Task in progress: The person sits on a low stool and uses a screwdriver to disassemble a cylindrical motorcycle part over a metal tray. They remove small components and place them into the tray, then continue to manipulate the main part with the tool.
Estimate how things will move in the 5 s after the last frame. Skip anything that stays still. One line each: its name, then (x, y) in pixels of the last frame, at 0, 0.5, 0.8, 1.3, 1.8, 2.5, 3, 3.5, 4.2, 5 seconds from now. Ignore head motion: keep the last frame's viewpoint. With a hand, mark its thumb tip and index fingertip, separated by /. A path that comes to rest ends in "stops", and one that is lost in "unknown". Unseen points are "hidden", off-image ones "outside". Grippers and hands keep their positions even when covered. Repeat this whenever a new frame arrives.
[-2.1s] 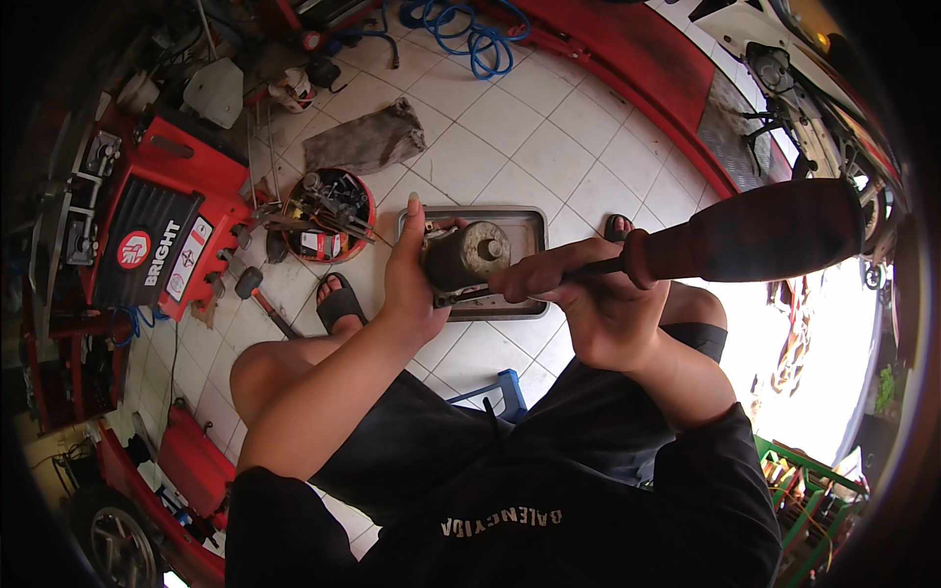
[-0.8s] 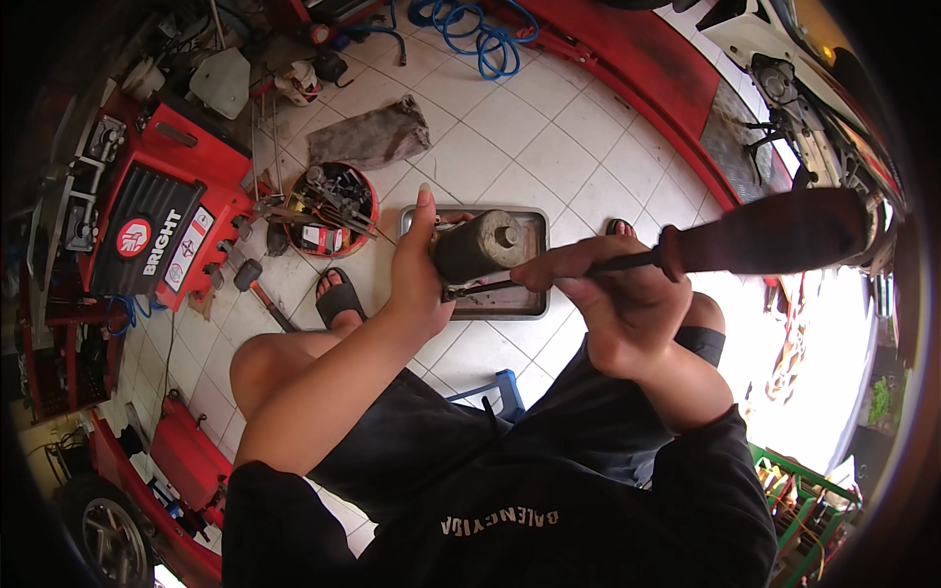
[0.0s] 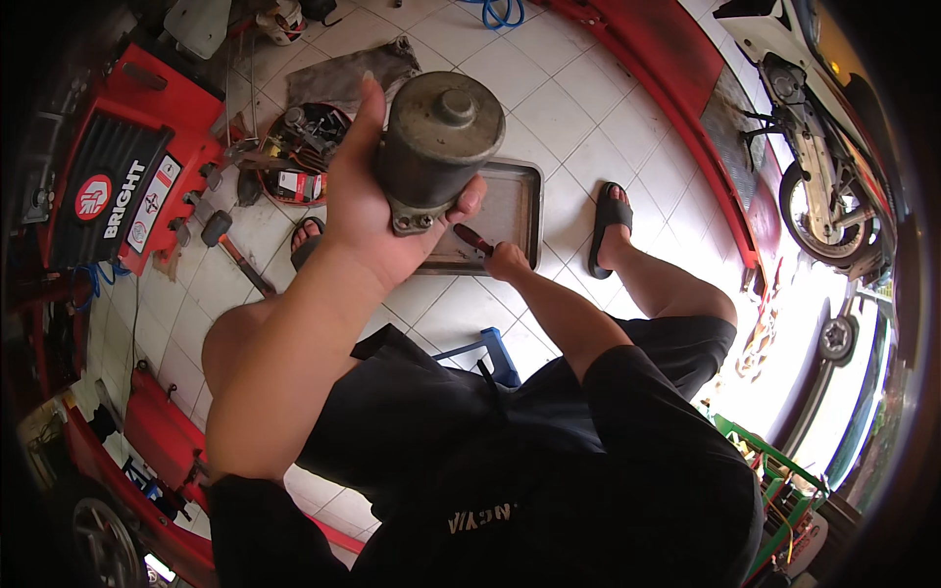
cylindrical metal starter motor: (435, 144) (459, 201) (481, 225) (488, 304) (504, 289) (495, 308) (440, 276) (437, 257) (418, 258) (436, 260)
red-handled screwdriver: (476, 243) (511, 228) (548, 214) (672, 170) (599, 299) (575, 314) (535, 305) (527, 309) stops
left hand: (359, 82)/(462, 112) (365, 124)/(457, 160) (388, 123)/(483, 184) (412, 145)/(549, 243) (428, 157)/(538, 228) (449, 174)/(537, 245) (415, 168)/(513, 222) (458, 185)/(477, 211) (411, 182)/(483, 223) (444, 184)/(488, 226)
right hand: (490, 255)/(496, 254) (452, 249)/(457, 247) (472, 223)/(474, 221) (602, 188)/(597, 164) (559, 278)/(561, 256) (552, 292)/(546, 275) (538, 293)/(528, 258) (525, 300)/(519, 259) (529, 297)/(529, 263) (530, 297)/(531, 264)

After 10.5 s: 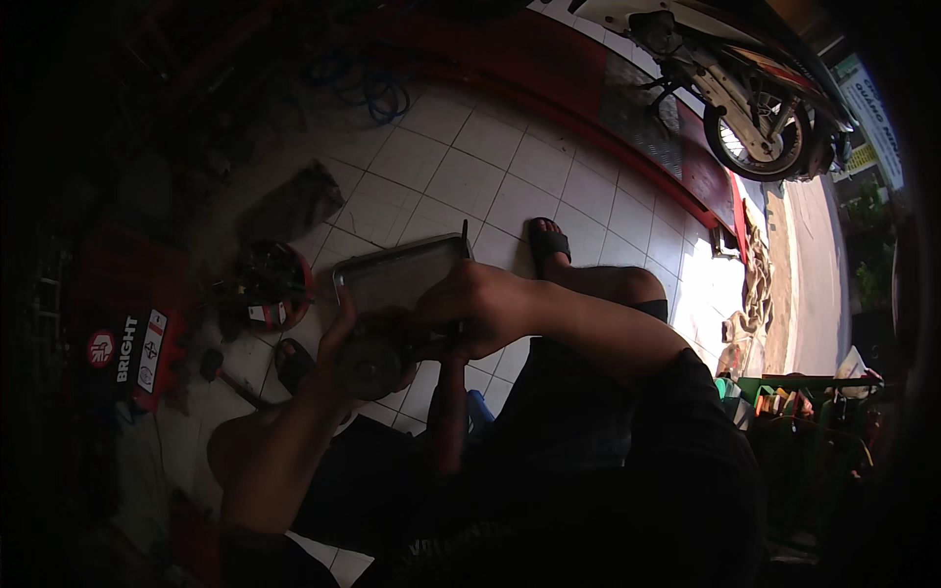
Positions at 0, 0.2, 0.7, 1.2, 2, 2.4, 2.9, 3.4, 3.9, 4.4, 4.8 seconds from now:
cylindrical metal starter motor: (373, 359) (366, 362) (341, 322) (355, 326) (371, 334) stops
red-handled screwdriver: (453, 367) (460, 352) (479, 141) (517, 166) (503, 183) (450, 193) (429, 192) (412, 208) (425, 222) (429, 220) (434, 201)
left hand: (330, 292)/(402, 318) (320, 288)/(403, 321) (301, 277)/(376, 298) (311, 276)/(382, 302) (326, 281)/(397, 307) (335, 286)/(402, 315) (340, 285)/(406, 316) (342, 285)/(406, 314) (343, 284)/(407, 316) (344, 284)/(409, 320) (344, 285)/(406, 324)
right hand: (434, 358)/(403, 336) (432, 339)/(403, 301) (484, 163)/(446, 154) (484, 215)/(453, 201) (467, 239)/(443, 223) (421, 267)/(426, 224) (422, 278)/(414, 238) (427, 292)/(420, 258) (432, 298)/(428, 262) (427, 294)/(420, 261) (438, 278)/(418, 255)

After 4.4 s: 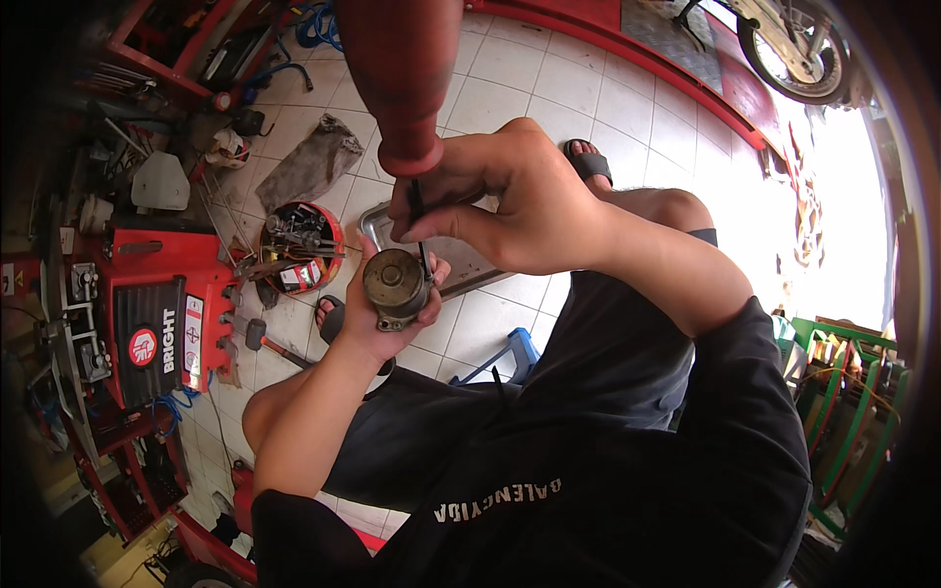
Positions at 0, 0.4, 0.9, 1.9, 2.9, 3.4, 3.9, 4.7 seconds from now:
cylindrical metal starter motor: (397, 285) (391, 286) (393, 289) (395, 284) (402, 293) (398, 296) (435, 294) (446, 300)
red-handled screwdriver: (410, 153) (414, 131) (397, 150) (416, 132) (394, 188) (397, 215) (629, 285) (677, 320)
left hand: (356, 233)/(427, 264) (355, 234)/(424, 268) (358, 235)/(430, 265) (361, 230)/(432, 263) (363, 232)/(435, 260) (368, 234)/(428, 245) (400, 222)/(464, 272) (416, 235)/(463, 273)
right hand: (419, 239)/(406, 202) (431, 219)/(403, 196) (421, 247)/(408, 205) (423, 239)/(410, 195) (428, 255)/(412, 224) (417, 280)/(403, 240) (798, 453)/outside (701, 284)/(694, 269)

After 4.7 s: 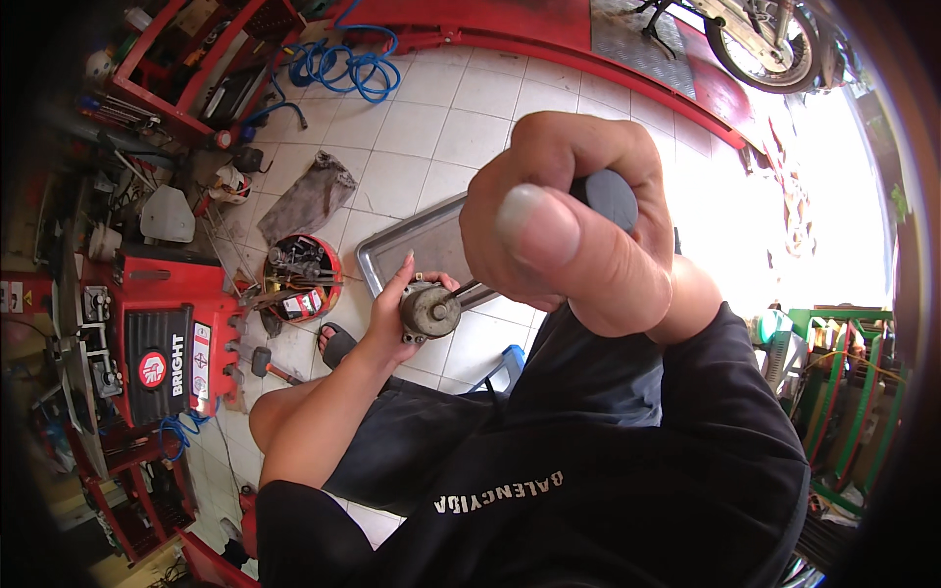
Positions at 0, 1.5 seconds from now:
cylindrical metal starter motor: (431, 312) (237, 343)
red-handled screwdriver: (529, 257) (462, 260)
left hand: (401, 255)/(445, 287) (211, 312)/(252, 296)
right hand: (512, 218)/(558, 226) (435, 238)/(447, 245)

